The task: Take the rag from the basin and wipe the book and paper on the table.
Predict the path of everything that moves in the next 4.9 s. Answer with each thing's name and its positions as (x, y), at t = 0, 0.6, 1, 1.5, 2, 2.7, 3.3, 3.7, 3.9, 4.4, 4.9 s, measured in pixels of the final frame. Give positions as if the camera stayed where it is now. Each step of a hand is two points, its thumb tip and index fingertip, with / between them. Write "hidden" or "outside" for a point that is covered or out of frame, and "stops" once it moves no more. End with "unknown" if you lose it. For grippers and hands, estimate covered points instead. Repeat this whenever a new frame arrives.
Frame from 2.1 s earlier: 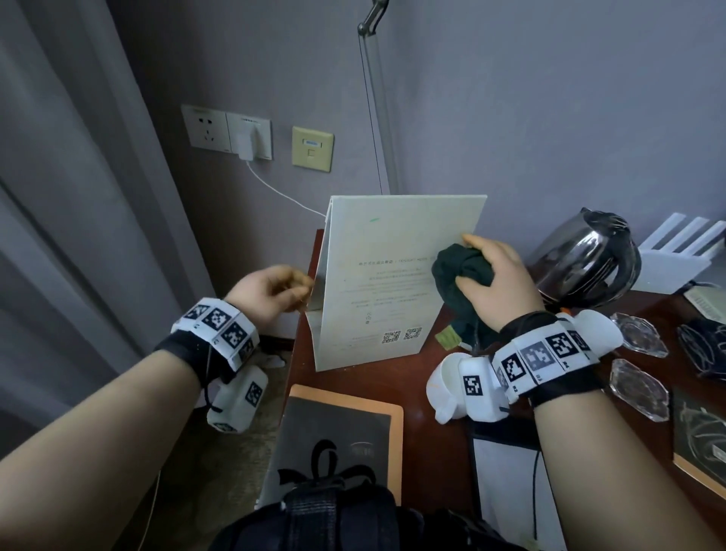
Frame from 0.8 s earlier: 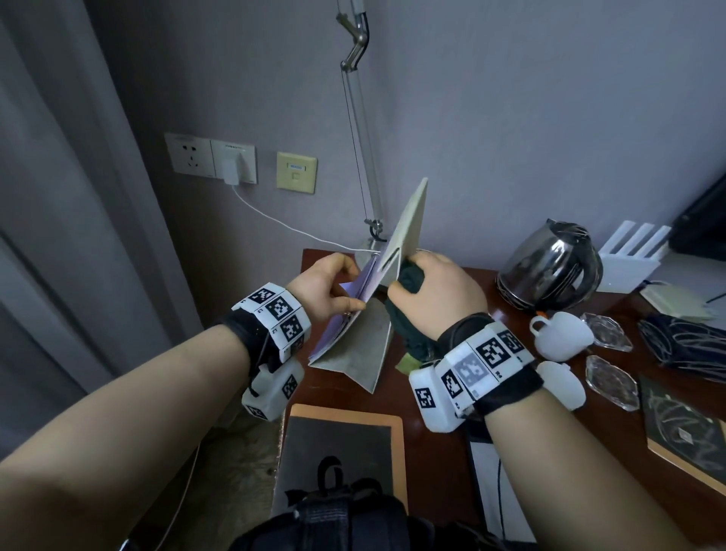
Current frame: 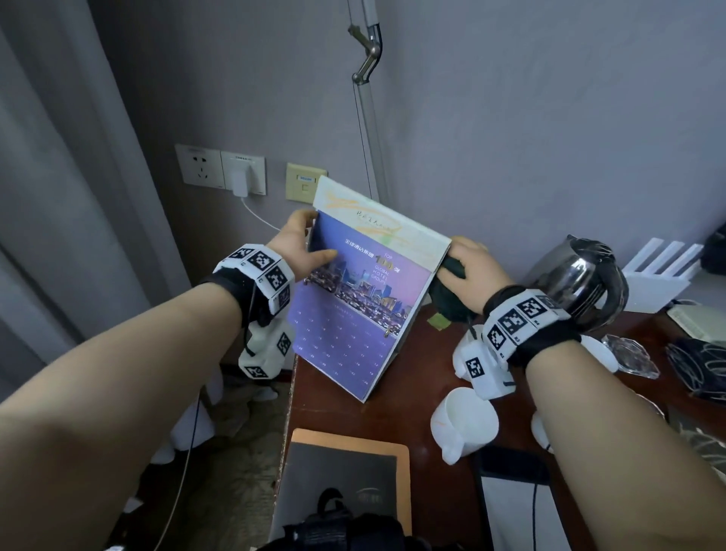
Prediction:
purple desk calendar: (361, 290) (372, 294) (348, 301) (346, 302) (353, 299) (341, 304) (346, 305) (373, 298) (353, 298) (361, 301) (362, 302)
dark green rag: (447, 293) (511, 263) (384, 223) (370, 230) (383, 263) (347, 256) (339, 255) (441, 263) (374, 266) (387, 253) (410, 254)
left hand: (333, 252)/(312, 214) (336, 254)/(328, 237) (325, 251)/(333, 243) (324, 258)/(328, 248) (319, 260)/(328, 249) (321, 263)/(331, 241) (319, 263)/(330, 253) (318, 261)/(328, 250) stops
right hand: (437, 269)/(427, 253) (512, 234)/(547, 226) (360, 231)/(385, 206) (364, 243)/(361, 203) (383, 264)/(374, 235) (353, 259)/(337, 220) (348, 268)/(334, 246) (446, 249)/(454, 234) (377, 266)/(376, 241) (386, 260)/(387, 235) (417, 242)/(415, 215)

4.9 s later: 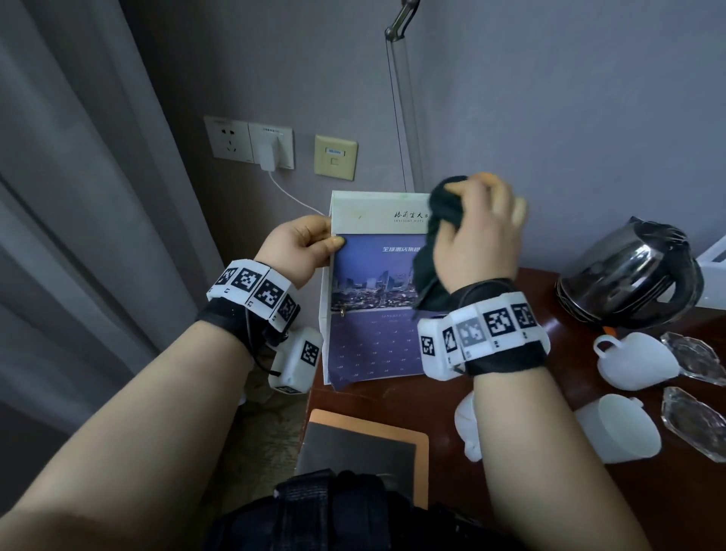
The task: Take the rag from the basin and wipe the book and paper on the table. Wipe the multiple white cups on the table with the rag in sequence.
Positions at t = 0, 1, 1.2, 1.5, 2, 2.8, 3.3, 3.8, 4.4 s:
purple desk calendar: (386, 286) (368, 287) (393, 284) (392, 285) (382, 282) (398, 285) (395, 288) (400, 296) (400, 296)
dark green rag: (440, 236) (377, 240) (440, 249) (488, 253) (409, 281) (560, 279) (617, 316) (610, 465) (638, 525)
white cup with handle: (467, 424) (467, 424) (467, 424) (467, 424) (467, 424) (467, 424) (467, 424) (467, 424) (485, 412)
left hand: (337, 241)/(348, 228) (336, 240)/(348, 227) (337, 234)/(348, 221) (335, 236)/(349, 230) (340, 239)/(354, 232) (342, 250)/(333, 221) (347, 289)/(323, 240) (457, 419)/(465, 391) (497, 442)/(488, 421)
right hand: (448, 223)/(447, 193) (386, 253)/(373, 221) (450, 257)/(439, 224) (501, 238)/(514, 211) (414, 253)/(427, 231) (563, 255)/(576, 225) (616, 289)/(629, 251) (626, 446)/(628, 411) (635, 509)/(626, 460)

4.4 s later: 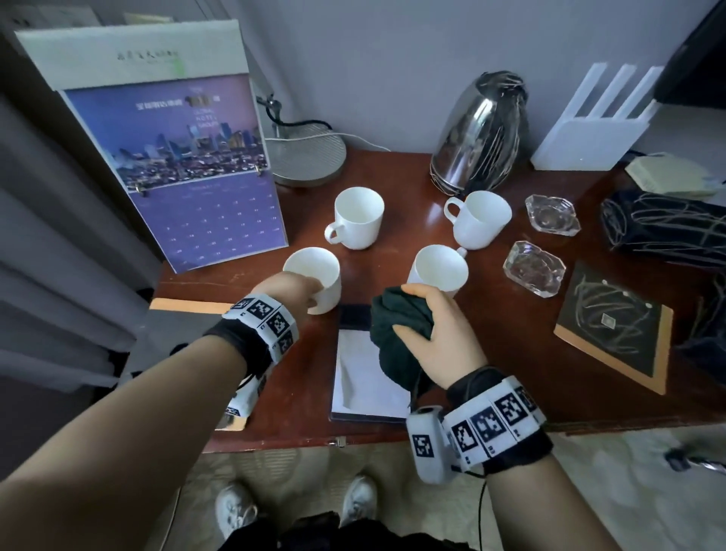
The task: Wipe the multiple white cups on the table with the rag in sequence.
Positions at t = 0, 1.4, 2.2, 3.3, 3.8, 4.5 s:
dark green rag: (399, 335) (273, 326) (304, 334) (288, 318) (317, 328) (287, 314)
white cup with handle: (314, 278) (271, 353) (272, 348) (274, 347) (270, 347) (279, 354)
left hand: (312, 298)/(315, 285) (268, 369)/(265, 367) (273, 371)/(269, 368) (260, 376)/(272, 358) (267, 371)/(273, 354) (276, 352)/(278, 351)
right hand: (397, 323)/(397, 285) (288, 334)/(253, 321) (319, 337)/(290, 337) (296, 324)/(269, 288) (329, 318)/(293, 298) (306, 321)/(268, 292)

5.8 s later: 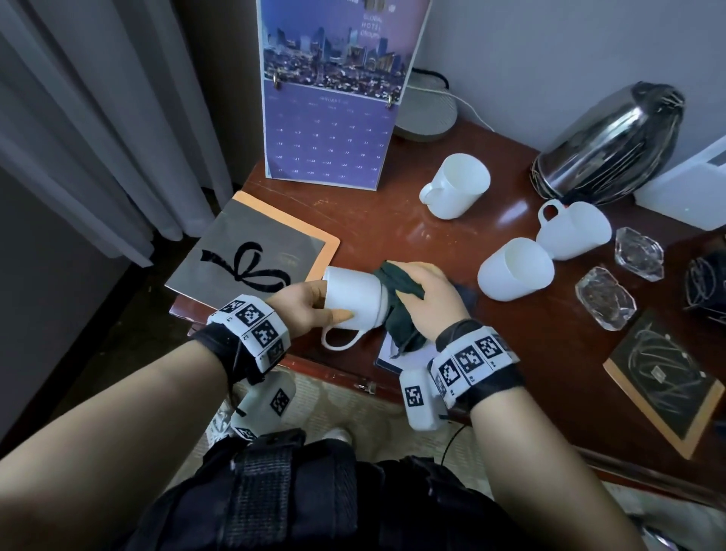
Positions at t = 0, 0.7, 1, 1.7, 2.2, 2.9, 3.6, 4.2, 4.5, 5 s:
dark green rag: (399, 301) (396, 287) (372, 279) (396, 286) (433, 282) (426, 285) (361, 265) (393, 262) (416, 278) (402, 295)
white cup with handle: (353, 300) (365, 300) (363, 310) (366, 286) (361, 282) (365, 266) (336, 277) (359, 292) (370, 290) (361, 282)
left hand: (354, 313)/(351, 300) (356, 311)/(368, 304) (359, 309)/(368, 306) (359, 280)/(353, 300) (334, 270)/(352, 272) (356, 282)/(362, 255) (350, 301)/(351, 293) (362, 310)/(354, 306) (356, 313)/(367, 303) (341, 312)/(366, 291)
right hand: (403, 285)/(388, 262) (392, 290)/(386, 250) (397, 296)/(355, 268) (415, 297)/(383, 252) (455, 299)/(435, 263) (438, 273)/(437, 235) (366, 275)/(358, 218) (395, 250)/(395, 217) (426, 259)/(421, 232) (406, 279)/(409, 252)

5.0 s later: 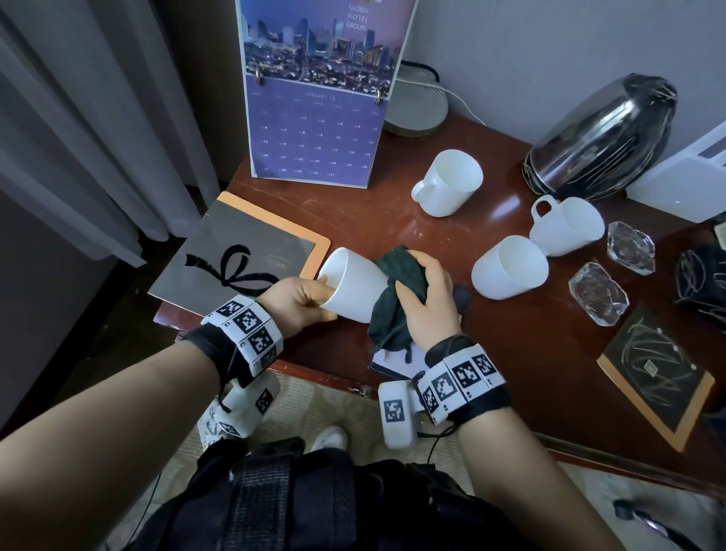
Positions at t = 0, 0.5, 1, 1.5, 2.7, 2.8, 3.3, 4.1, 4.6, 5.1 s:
dark green rag: (396, 298) (396, 303) (321, 272) (332, 282) (411, 283) (387, 279) (386, 306) (337, 280) (357, 274) (379, 296)
white cup with handle: (354, 285) (348, 296) (316, 306) (322, 296) (344, 283) (341, 285) (341, 286) (318, 280) (331, 286) (342, 287)
left hand: (334, 316)/(359, 295) (355, 310)/(357, 298) (336, 318)/(322, 326) (340, 317)/(345, 314) (335, 312)/(346, 302) (333, 315)/(346, 307) (335, 314)/(345, 305) (332, 317)/(343, 316) (339, 312)/(347, 306) (336, 309)/(343, 301)
right hand: (400, 281)/(403, 253) (396, 289)/(412, 255) (328, 298)/(303, 271) (342, 296)/(314, 277) (417, 271)/(407, 242) (391, 272)/(377, 244) (393, 284)/(375, 267) (340, 279)/(322, 263) (365, 311)/(350, 297) (384, 296)/(371, 280)

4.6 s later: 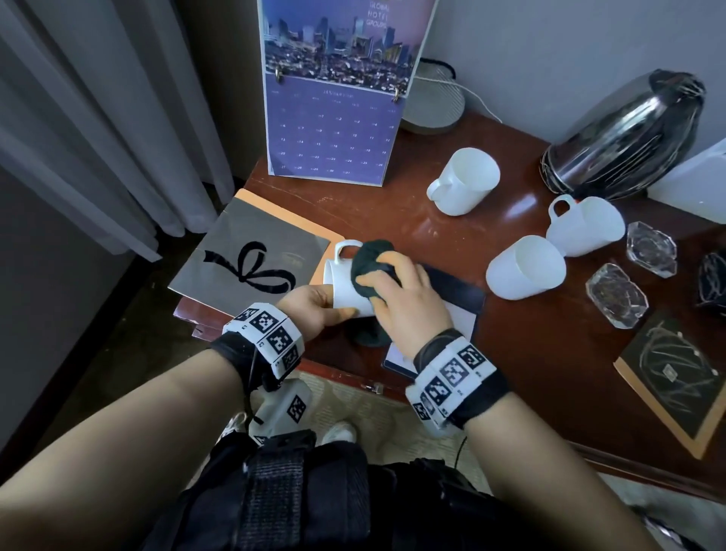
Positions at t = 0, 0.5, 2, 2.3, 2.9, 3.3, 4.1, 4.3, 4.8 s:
dark green rag: (372, 273) (393, 295) (494, 260) (496, 271) (530, 289) (579, 310) (670, 346) (651, 348) (589, 350)
white cup with handle: (347, 284) (356, 285) (376, 235) (395, 222) (389, 208) (402, 206) (437, 222) stops
white cup with handle: (525, 268) (525, 268) (525, 268) (525, 268) (525, 268) (525, 268) (560, 292) (576, 329) (537, 333)
left hand: (354, 310)/(362, 304) (350, 307)/(357, 299) (353, 221)/(366, 213) (375, 231)/(384, 219) (384, 225)/(384, 213) (394, 226)/(389, 218) (570, 315)/(554, 310) (565, 352)/(596, 350) (537, 357)/(551, 347)
right hand: (380, 309)/(364, 295) (398, 295)/(386, 279) (501, 237)/(486, 207) (499, 249)/(504, 201) (535, 268)/(560, 220) (582, 294)/(598, 257) (673, 329)/(678, 295) (657, 331)/(651, 302) (583, 338)/(572, 309)

